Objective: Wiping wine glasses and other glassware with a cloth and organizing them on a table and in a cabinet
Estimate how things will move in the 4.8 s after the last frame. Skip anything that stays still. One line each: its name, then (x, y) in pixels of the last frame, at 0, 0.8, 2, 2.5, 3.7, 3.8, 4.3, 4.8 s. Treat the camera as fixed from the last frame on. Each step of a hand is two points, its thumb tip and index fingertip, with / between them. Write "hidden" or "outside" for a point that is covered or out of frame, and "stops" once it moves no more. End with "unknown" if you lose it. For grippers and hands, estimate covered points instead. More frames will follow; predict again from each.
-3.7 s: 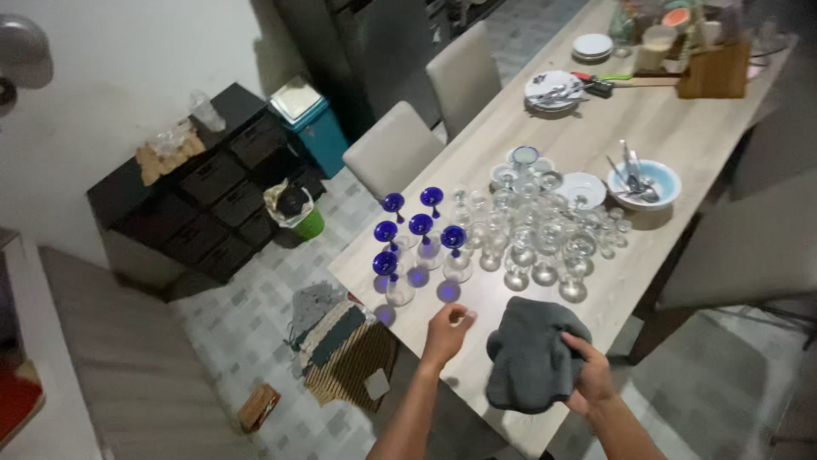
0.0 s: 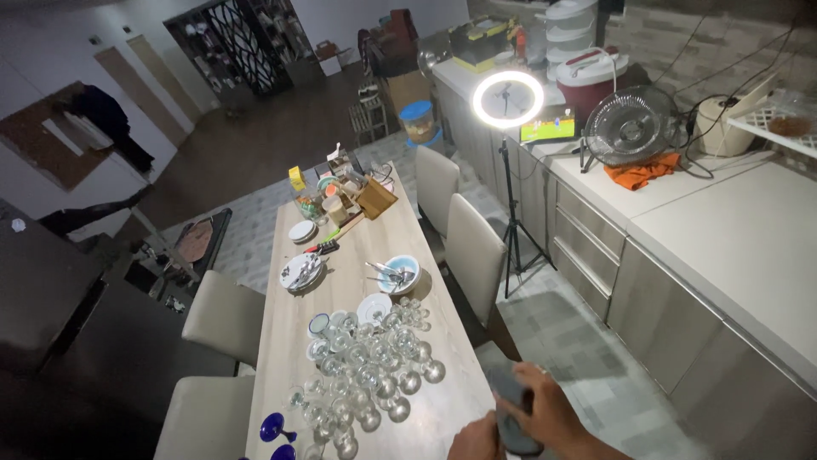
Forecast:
grey and yellow cloth: (513, 409) (498, 414) (508, 408) (494, 375) (490, 430) (489, 436) (492, 394) (486, 390)
blue-stemmed cocktail glass: hidden (481, 446) (480, 417) (470, 387) (469, 447) (474, 451) (473, 433) (473, 416)
left hand: (504, 431)/(498, 429) (486, 415)/(492, 447) (482, 407)/(484, 439) (467, 402)/(463, 412) (482, 418)/(480, 451) (482, 441)/(484, 454) (483, 432)/(482, 425) (481, 436)/(472, 416)
right hand: (496, 398)/(508, 376) (481, 421)/(468, 379) (481, 379)/(485, 389) (485, 361)/(484, 371) (477, 426)/(449, 393) (481, 443)/(451, 418) (474, 380)/(488, 349) (492, 388)/(482, 361)

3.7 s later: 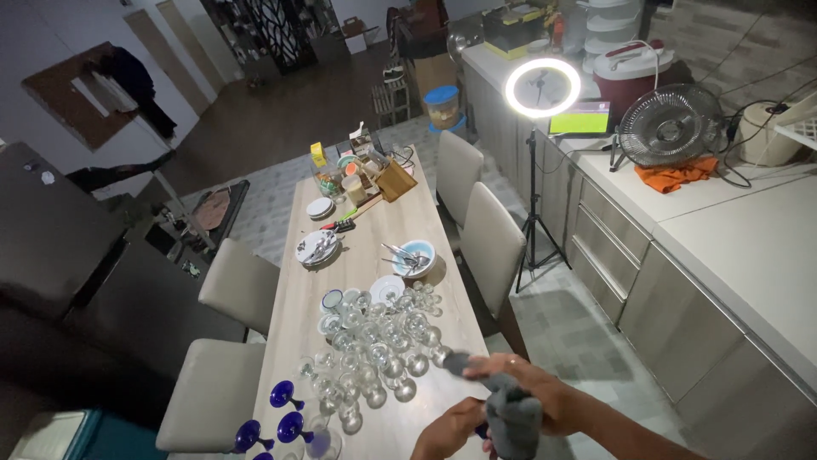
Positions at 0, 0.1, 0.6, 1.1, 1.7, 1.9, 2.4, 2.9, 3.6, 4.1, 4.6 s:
grey and yellow cloth: (511, 415) (509, 421) (506, 382) (502, 378) (509, 350) (501, 360) (528, 337) (519, 373) (543, 336) (533, 337) (537, 396)
blue-stemmed cocktail glass: (485, 431) (487, 435) (488, 418) (488, 401) (469, 381) (474, 378) (515, 365) (479, 340) (509, 358) (490, 376) (505, 408)
left hand: (496, 405)/(492, 436) (493, 427)/(494, 440) (494, 419)/(494, 411) (491, 422)/(485, 401) (491, 412)/(481, 399) (493, 408)/(487, 406) (539, 429)/(489, 375) (505, 397)/(457, 353) (515, 428)/(482, 372) (479, 424)/(461, 368) (488, 454)/(488, 408)
right hand: (497, 410)/(471, 375) (499, 427)/(471, 400) (489, 367)/(505, 339) (509, 377)/(500, 349) (528, 345)/(524, 321) (495, 354)/(481, 358) (509, 319)/(506, 317) (495, 388)/(495, 388) (570, 304)/(513, 319) (510, 338)/(519, 341) (515, 398)/(507, 387)

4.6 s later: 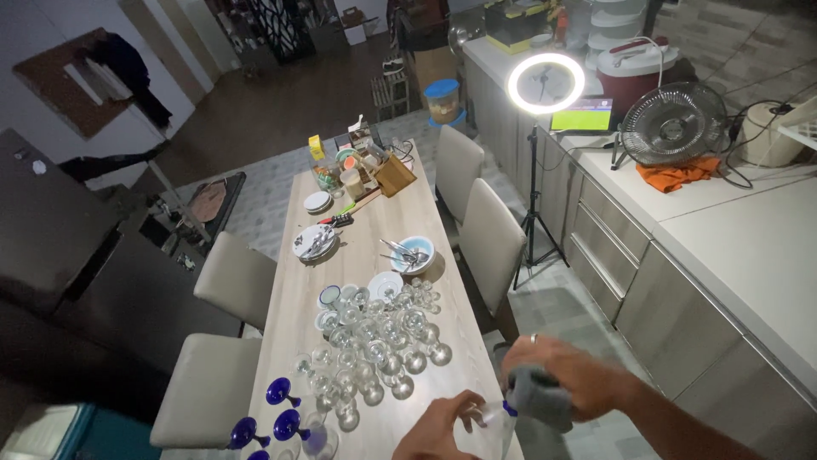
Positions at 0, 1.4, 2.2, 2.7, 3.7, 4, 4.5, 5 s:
grey and yellow cloth: (539, 397) (516, 364) (507, 373) (511, 387) (513, 407) (511, 393) (508, 393) (498, 360)
blue-stemmed cocktail glass: (506, 410) (478, 378) (475, 382) (488, 412) (491, 435) (489, 410) (483, 418) (477, 386)
left hand: (489, 457)/(488, 409) (483, 399)/(473, 364) (485, 405)/(475, 373) (500, 437)/(490, 423) (496, 459)/(501, 442) (499, 439)/(491, 405) (486, 445)/(489, 431) (482, 410)/(474, 388)
right hand: (517, 400)/(508, 388) (500, 371)/(500, 353) (491, 388)/(497, 371) (499, 395)/(506, 381) (498, 424)/(497, 404) (498, 399)/(499, 388) (499, 404)/(506, 386) (491, 366)/(493, 354)

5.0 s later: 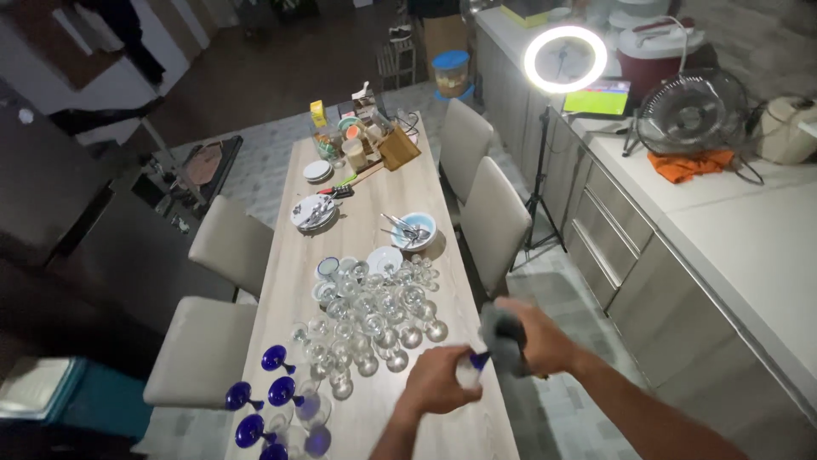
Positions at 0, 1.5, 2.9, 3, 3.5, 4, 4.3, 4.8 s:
grey and yellow cloth: (503, 339) (402, 349) (399, 340) (399, 358) (406, 410) (454, 391) (454, 412) (446, 395)
blue-stemmed cocktail glass: (477, 362) (380, 360) (405, 359) (400, 363) (394, 387) (388, 366) (423, 359) (394, 346)
left hand: (479, 385)/(472, 363) (397, 418)/(354, 383) (395, 424)/(371, 375) (356, 405)/(342, 368) (402, 364)/(385, 342) (348, 324)/(352, 306) (398, 327)/(391, 298) (347, 318)/(339, 302)
right hand: (495, 344)/(498, 332) (407, 370)/(391, 357) (391, 344)/(389, 331) (392, 358)/(390, 345) (408, 418)/(405, 396) (466, 416)/(462, 415) (436, 400)/(436, 370) (434, 419)/(422, 342)

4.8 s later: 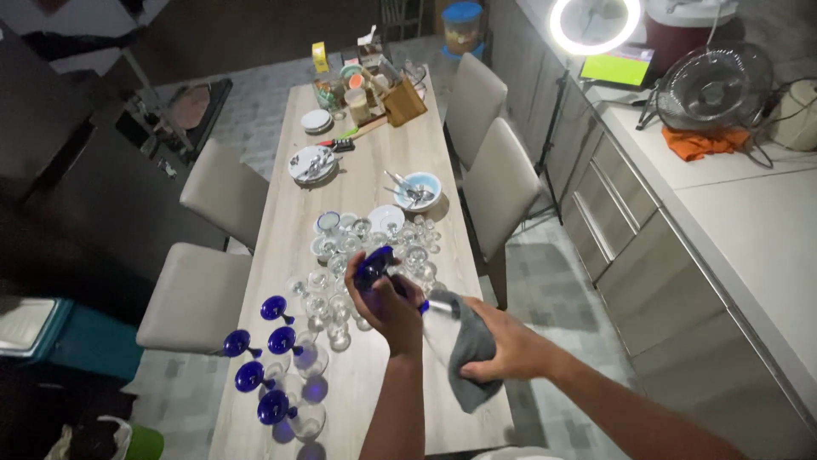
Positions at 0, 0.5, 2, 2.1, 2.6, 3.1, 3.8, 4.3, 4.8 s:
grey and yellow cloth: (470, 354) (483, 368) (481, 322) (479, 325) (500, 316) (501, 318) (501, 328) (507, 322) (520, 344)
blue-stemmed cocktail glass: (420, 304) (441, 308) (436, 287) (433, 293) (446, 290) (448, 296) (447, 293) (455, 290) (448, 285)
left hand: (373, 273)/(362, 257) (434, 276)/(414, 254) (421, 273)/(437, 270) (404, 275)/(427, 277) (422, 275)/(445, 282) (408, 283)/(442, 301) (438, 279)/(444, 277) (439, 283)/(455, 285) (439, 286)/(450, 271)
right hand: (458, 377)/(445, 302) (450, 339)/(432, 317) (479, 324)/(462, 307) (475, 331)/(458, 312) (507, 322)/(487, 298) (496, 315)/(498, 295) (518, 351)/(481, 311) (500, 315)/(499, 302) (518, 368)/(503, 306)

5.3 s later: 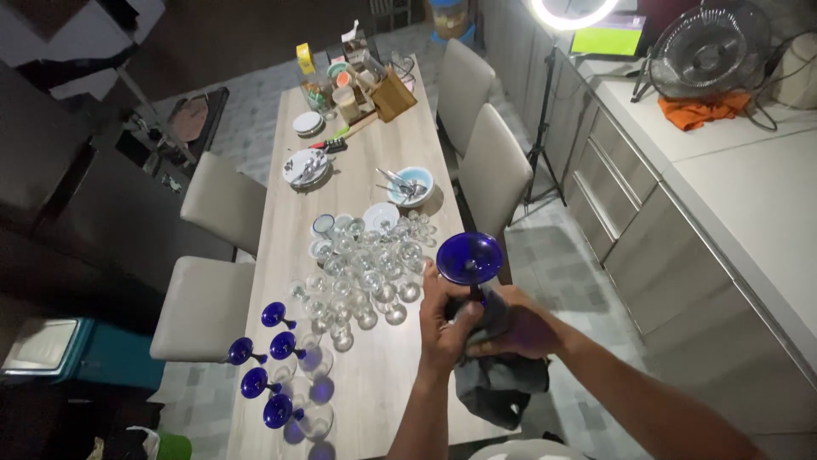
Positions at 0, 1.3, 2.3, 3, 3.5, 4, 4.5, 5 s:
grey and yellow cloth: (498, 373) (500, 315) (537, 278) (523, 285) (526, 320) (528, 297) (527, 321) (525, 303)
blue-stemmed cocktail glass: (477, 302) (514, 278) (528, 290) (511, 317) (507, 360) (511, 327) (515, 352) (511, 334)
left hand: (468, 302)/(470, 294) (524, 338)/(510, 303) (558, 351)/(523, 308) (515, 351)/(490, 315) (497, 387)/(523, 369) (520, 349)/(498, 315) (520, 367)/(516, 335) (524, 354)/(502, 328)
right hand: (472, 345)/(470, 311) (496, 248)/(505, 278) (580, 242)/(557, 251) (546, 277)/(526, 245) (534, 314)/(522, 297) (532, 287)/(530, 267) (527, 313)/(524, 299) (527, 295)/(527, 275)

